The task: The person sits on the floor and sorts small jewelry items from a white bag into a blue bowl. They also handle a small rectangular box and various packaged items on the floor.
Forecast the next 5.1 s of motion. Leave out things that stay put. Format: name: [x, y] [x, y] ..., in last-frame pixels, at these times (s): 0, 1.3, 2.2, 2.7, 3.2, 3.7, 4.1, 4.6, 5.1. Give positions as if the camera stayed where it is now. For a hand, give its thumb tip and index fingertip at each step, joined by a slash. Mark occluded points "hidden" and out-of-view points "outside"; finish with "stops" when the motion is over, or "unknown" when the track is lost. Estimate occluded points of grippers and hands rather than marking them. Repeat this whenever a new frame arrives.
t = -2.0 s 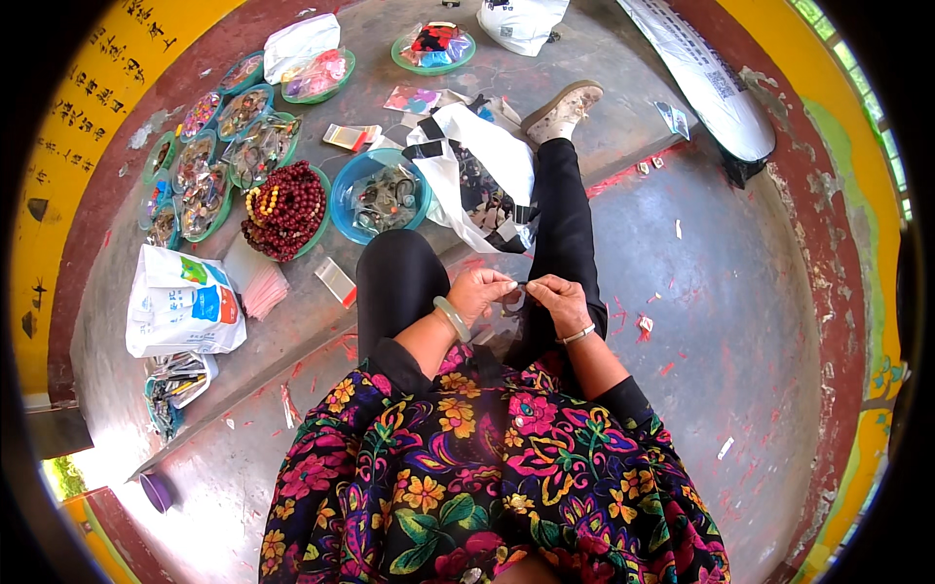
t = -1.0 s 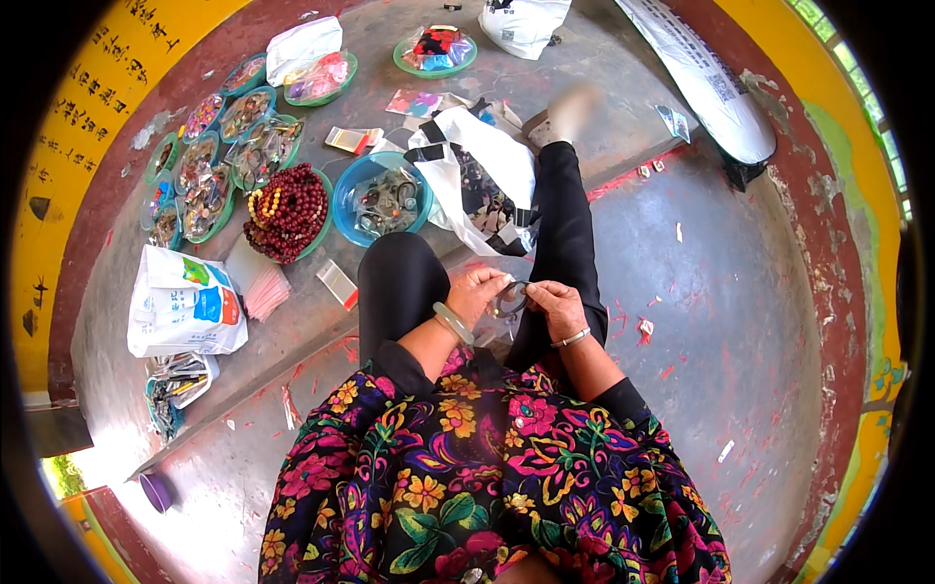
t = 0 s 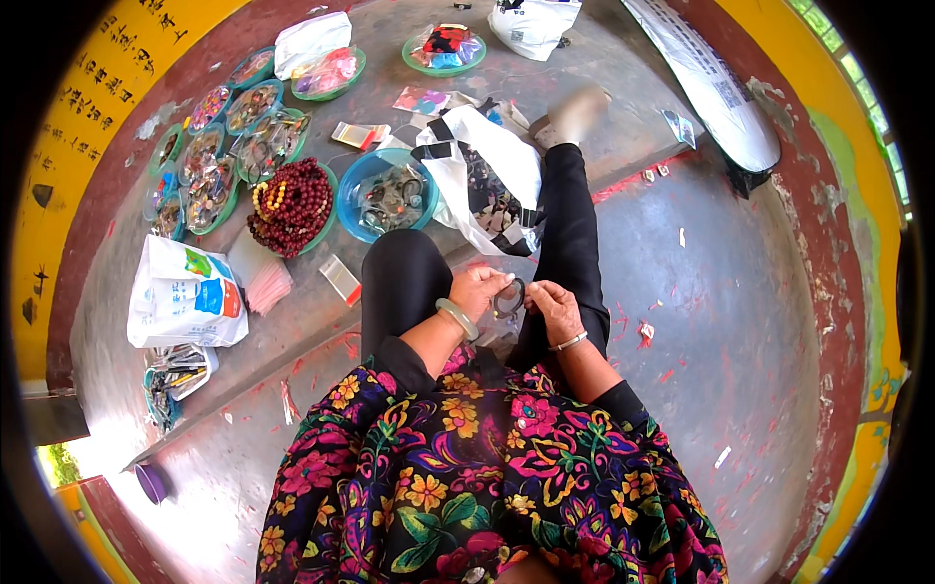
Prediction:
dark bracelet in clear plastic sleeve: [508, 296] [443, 222] [473, 259] [475, 286] [391, 244] hidden hidden hidden hidden
left hand: [510, 275]/[512, 284] [426, 229]/[434, 228] [461, 277]/[462, 271] [451, 279]/[460, 283] [365, 245]/[370, 244] [363, 233]/[368, 239] [336, 293]/[337, 299] [353, 292]/[338, 293] [347, 278]/[343, 264]
right hand: [531, 287]/[527, 295] [544, 280]/[534, 289] [500, 282]/[495, 291] [508, 294]/[509, 307] [541, 280]/[536, 295] [532, 283]/[528, 297] [526, 288]/[523, 300] [519, 292]/[519, 305] [517, 296]/[519, 306]

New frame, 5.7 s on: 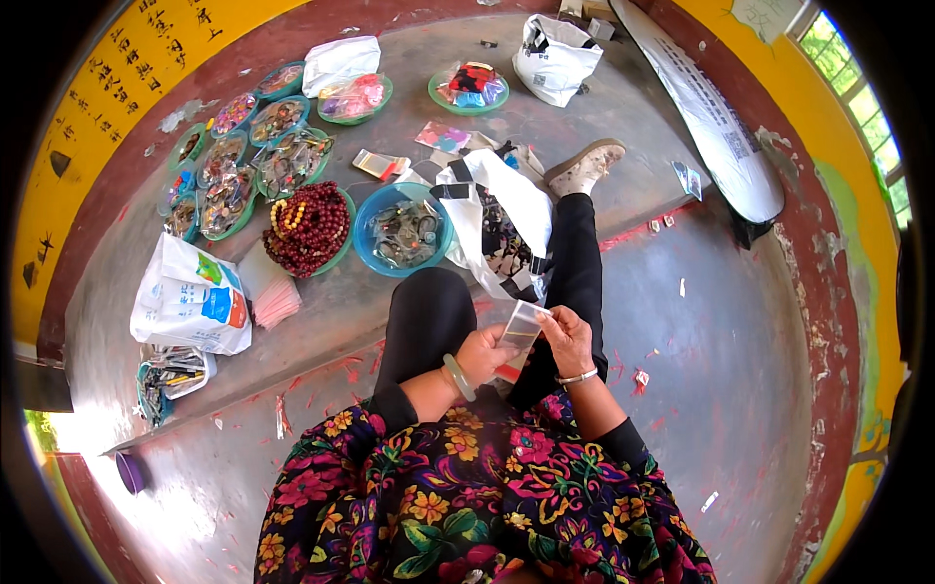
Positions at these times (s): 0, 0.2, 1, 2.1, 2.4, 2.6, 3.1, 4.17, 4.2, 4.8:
stack of clear plastic sleeves with red edge: [517, 337] [519, 341] [514, 339] [513, 343] [511, 343] [513, 343] [510, 347] [354, 310] stops
single clear plastic sleeve: hidden hidden hidden hidden hidden hidden [548, 322] [547, 299] [547, 298] [508, 331]
left hand: [522, 349]/[529, 332] [521, 347]/[533, 339] [515, 338]/[525, 336] [521, 344]/[530, 341] [522, 350]/[531, 342] [523, 352]/[532, 345] [516, 352]/[524, 349] [352, 319]/[349, 313] [350, 316]/[346, 309] [492, 351]/[505, 317]
right hand: [541, 315]/[546, 327] [540, 317]/[546, 330] [536, 323]/[547, 328] [532, 331]/[537, 324] [535, 328]/[537, 328] [542, 325]/[542, 324] [561, 312]/[558, 314] [553, 319]/[551, 324] [553, 320]/[550, 324] [528, 327]/[529, 333]

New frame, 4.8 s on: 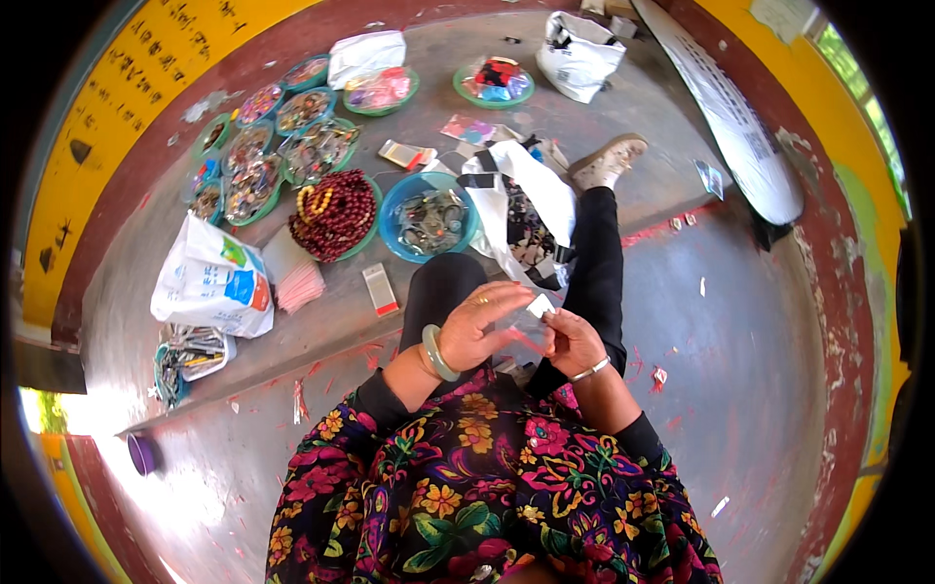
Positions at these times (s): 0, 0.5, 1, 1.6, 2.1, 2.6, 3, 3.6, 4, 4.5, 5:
left hand: [516, 334]/[530, 300] [543, 311]/[542, 317] [547, 316]/[543, 316] [547, 321]/[545, 319] [544, 302]/[543, 309] [535, 313]/[539, 311] [535, 320]/[536, 315] [528, 327]/[530, 324] [532, 330]/[533, 327] [532, 333]/[533, 329] [533, 328]/[538, 322]
right hand: [551, 313]/[552, 320] [564, 320]/[554, 322] [555, 324]/[553, 325] [551, 327]/[559, 330] [551, 322]/[561, 324] [546, 327]/[557, 324] [557, 330]/[557, 322] [553, 331]/[552, 329] [551, 342]/[549, 338] stops

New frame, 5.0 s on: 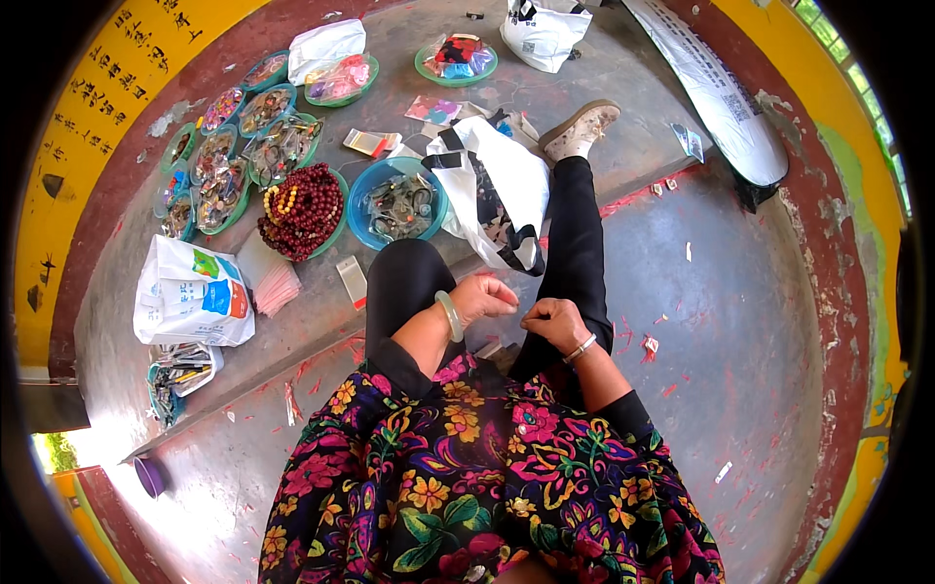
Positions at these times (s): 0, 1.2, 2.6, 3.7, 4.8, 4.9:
single clear plastic sleeve: [519, 310] [527, 286] [530, 288] [520, 299] [528, 305] [529, 310]
left hand: [511, 309]/[516, 302] [520, 302]/[528, 298] [520, 297]/[526, 274] [516, 305]/[518, 304] [520, 313]/[523, 313] [521, 317]/[526, 315]
right hand: [525, 325]/[529, 323] [532, 301]/[535, 304] [527, 309]/[535, 310] [526, 304]/[527, 294] [539, 308]/[538, 307] [540, 312]/[539, 312]

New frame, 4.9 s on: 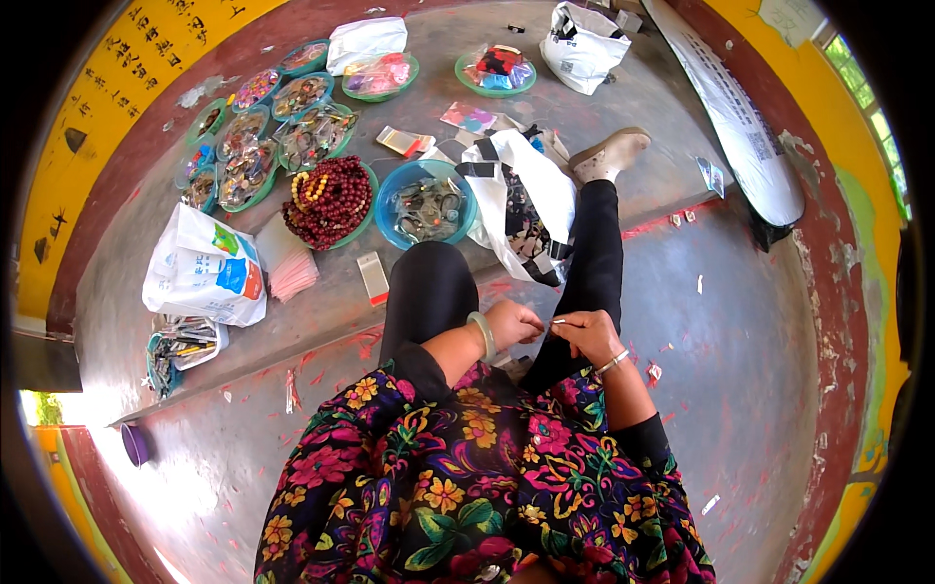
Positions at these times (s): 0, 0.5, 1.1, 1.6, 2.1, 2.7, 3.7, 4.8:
single clear plastic sleeve: [546, 324] [548, 330] [540, 323] [540, 296] [519, 292] [526, 296] stops
left hand: [538, 331]/[543, 330] [543, 331]/[547, 328] [538, 332]/[539, 329] [542, 304]/[547, 298] [517, 293]/[521, 292] [518, 300]/[527, 300] [525, 303]/[535, 304] [525, 302]/[534, 302]
right hand: [558, 328]/[556, 327] [558, 333]/[554, 331] [554, 329]/[550, 322] [558, 306]/[554, 293] [526, 319]/[516, 291] [559, 221]/[567, 201] [521, 208]/[524, 211] [556, 210]/[555, 212]

